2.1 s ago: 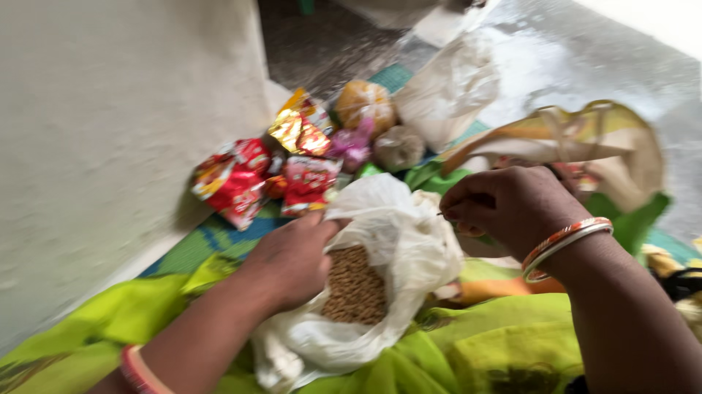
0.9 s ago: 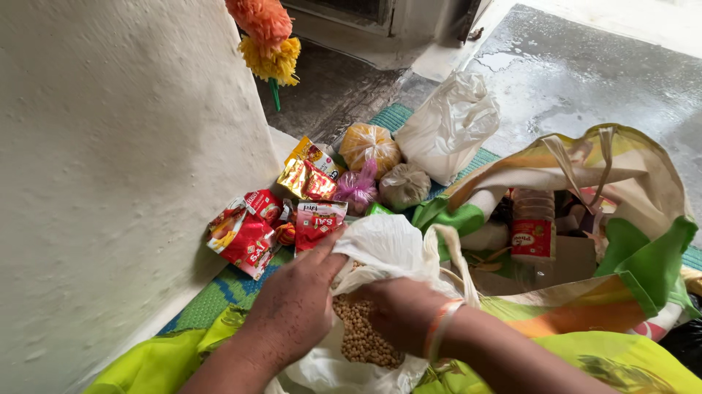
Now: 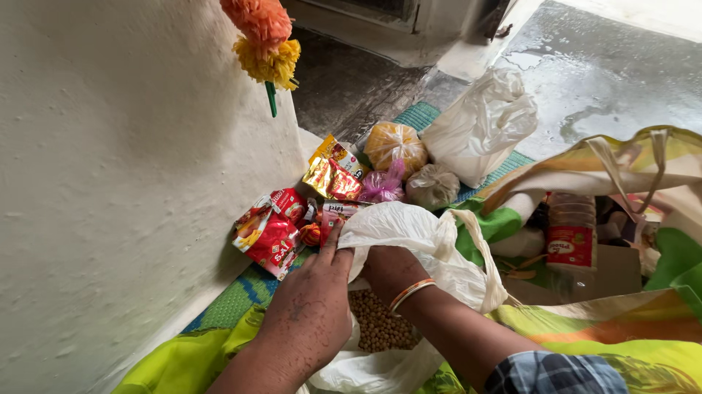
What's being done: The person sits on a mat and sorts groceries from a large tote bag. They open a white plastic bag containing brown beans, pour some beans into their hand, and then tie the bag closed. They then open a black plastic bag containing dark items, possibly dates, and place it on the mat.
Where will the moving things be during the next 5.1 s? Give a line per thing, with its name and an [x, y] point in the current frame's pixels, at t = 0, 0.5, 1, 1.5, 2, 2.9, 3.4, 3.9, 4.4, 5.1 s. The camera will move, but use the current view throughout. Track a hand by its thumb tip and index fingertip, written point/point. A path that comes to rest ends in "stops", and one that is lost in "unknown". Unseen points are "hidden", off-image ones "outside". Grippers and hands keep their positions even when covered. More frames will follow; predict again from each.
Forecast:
left hand: [331, 299]/[346, 246] [322, 303]/[335, 251] [323, 308]/[333, 261] [323, 301]/[333, 259] [335, 313]/[360, 260] [333, 328]/[347, 258] [331, 321]/[347, 263] [344, 322]/[349, 265] [342, 319]/[353, 267] [347, 334]/[364, 274]
right hand: [361, 273]/[366, 265] [346, 293]/[348, 257] [338, 287]/[336, 268] [361, 264]/[360, 270] [396, 298]/[392, 289] [391, 303]/[370, 281] [387, 304]/[378, 301] [394, 279]/[378, 279] [389, 289]/[380, 287] [397, 273]/[389, 263]

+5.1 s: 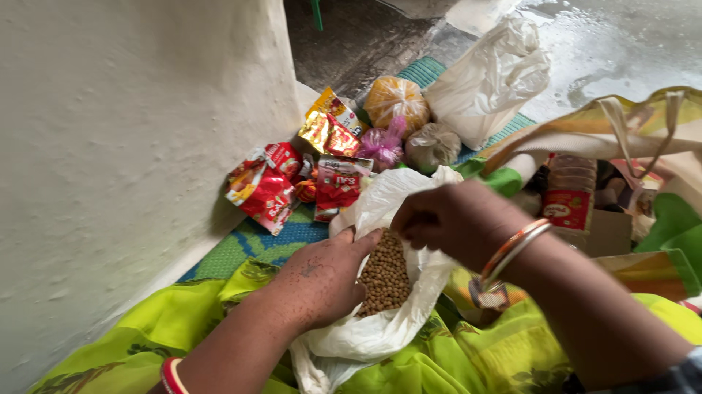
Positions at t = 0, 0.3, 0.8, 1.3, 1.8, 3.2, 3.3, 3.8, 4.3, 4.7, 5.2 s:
left hand: [350, 295]/[370, 237] [352, 289]/[372, 234] [351, 282]/[373, 229] [339, 279]/[361, 230] [338, 279]/[357, 232] [334, 283]/[355, 232] [334, 282]/[354, 232] [336, 288]/[357, 232] [333, 286]/[355, 227] [336, 288]/[355, 227] [332, 277]/[352, 225]
right hand: [406, 237]/[398, 226] [510, 204]/[511, 197] [452, 231]/[442, 227] [382, 281]/[367, 240] [383, 315]/[360, 296] [412, 273]/[397, 269] [414, 290]/[399, 289] [393, 264]/[370, 237] [409, 305]/[389, 303] [403, 255]/[390, 256] [394, 225]/[394, 211]

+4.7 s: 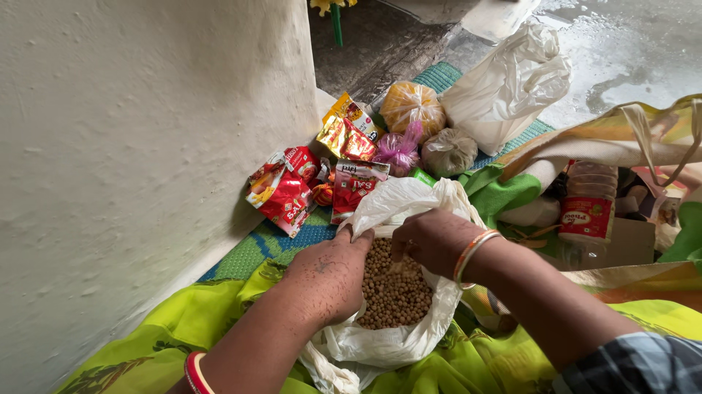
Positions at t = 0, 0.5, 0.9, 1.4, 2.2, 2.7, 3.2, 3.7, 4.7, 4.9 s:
white plastic bag of brown beans: [393, 282] [391, 285] [383, 283] [394, 282] [388, 249] [410, 212] [394, 188] [370, 195] [378, 206] [387, 203]
left hand: [347, 288]/[365, 229] [343, 277]/[362, 226] [372, 247]/[354, 180] [344, 274]/[336, 212] [379, 206]/[385, 154] [388, 265]/[369, 203] [380, 223]/[382, 209] [375, 206]/[374, 219] [367, 231]/[356, 195] [348, 219]/[354, 183]
right hand: [412, 256]/[399, 257] [404, 227]/[405, 212] [429, 253]/[448, 176] [430, 224]/[448, 192] [373, 234]/[397, 181] [443, 157]/[426, 131] [494, 122]/[443, 118] [522, 137]/[522, 106] [452, 203]/[464, 185] [471, 178]/[462, 158]

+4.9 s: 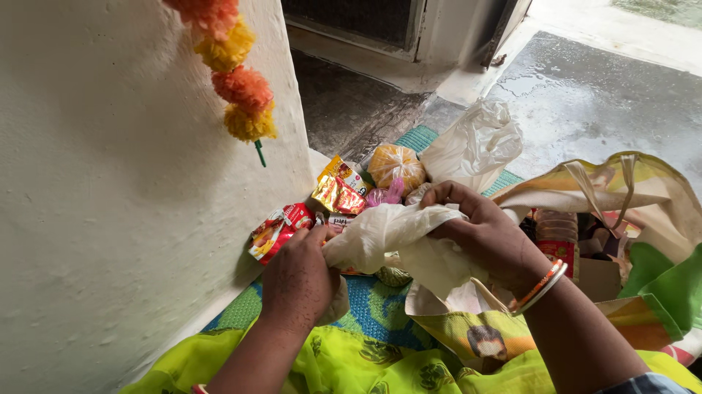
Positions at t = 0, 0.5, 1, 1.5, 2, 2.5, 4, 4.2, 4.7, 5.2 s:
white plastic bag of brown beans: [362, 250] [369, 240] [363, 236] [350, 250] [359, 259] [353, 238] [341, 238] [347, 235] [355, 235] [374, 246]
left hand: [331, 265]/[335, 233] [315, 253]/[322, 241] [310, 269]/[314, 263] [311, 260]/[314, 252] [313, 268]/[317, 261] [311, 254]/[321, 225] [298, 246]/[296, 226] [309, 246]/[308, 231] [336, 254]/[328, 256] [336, 267]/[334, 265]
right hand: [427, 227]/[420, 210] [436, 214]/[431, 207] [499, 170]/[485, 159] [417, 257]/[415, 224] [386, 288]/[393, 188] [420, 202]/[421, 194] [442, 217]/[446, 201] [444, 209]/[438, 201] [398, 243]/[395, 212] [418, 221]/[428, 197]

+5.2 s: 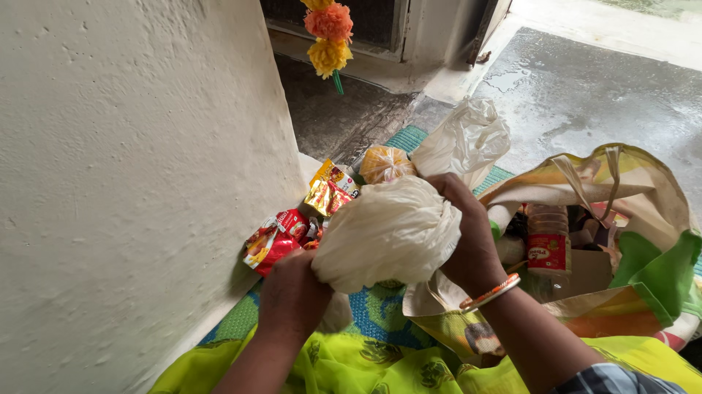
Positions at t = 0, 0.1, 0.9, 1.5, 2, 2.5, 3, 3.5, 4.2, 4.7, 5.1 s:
white plastic bag of brown beans: [367, 246] [371, 233] [371, 242] [358, 263] [373, 287] [355, 263] [330, 255] [314, 268] [361, 268] [345, 262] [341, 264]
left hand: [330, 268]/[327, 267] [314, 255]/[313, 254] [334, 268]/[342, 261] [325, 234]/[340, 222] [347, 253]/[378, 266] [326, 234]/[347, 221] [326, 227]/[329, 229] [338, 249]/[337, 243] [360, 246]/[374, 252] [383, 282]/[376, 253] [366, 277]/[364, 265]
right hand: [411, 219]/[420, 194] [417, 202]/[430, 177] [436, 212]/[437, 186] [349, 310]/[338, 297] [406, 229]/[405, 215] [354, 313]/[348, 293] [365, 329]/[348, 281] [372, 295]/[342, 265] [403, 217]/[385, 234] [408, 234]/[379, 234] [409, 232]/[368, 246]

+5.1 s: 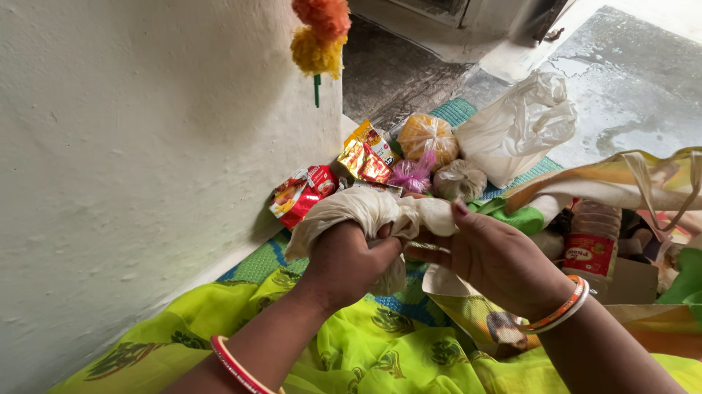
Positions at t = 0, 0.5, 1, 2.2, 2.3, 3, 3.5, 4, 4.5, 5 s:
white plastic bag of brown beans: [378, 224] [405, 274] [424, 299] [401, 250] [411, 246] [382, 225] [404, 257] [425, 220] [419, 213] [436, 229]
left hand: [402, 241]/[401, 229] [428, 282]/[429, 263] [418, 301]/[444, 267] [400, 233]/[403, 202] [407, 237]/[405, 207] [385, 209]/[366, 193] [415, 243]/[402, 218] [405, 239]/[415, 201] [427, 222]/[400, 167] [411, 229]/[412, 210]
right hand: [457, 201]/[409, 210] [447, 250]/[431, 226] [471, 267]/[402, 242] [413, 219]/[424, 191] [415, 216]/[427, 195] [401, 230]/[408, 212] [416, 220]/[391, 222] [423, 205]/[418, 192] [403, 231]/[395, 208] [419, 222]/[418, 259]

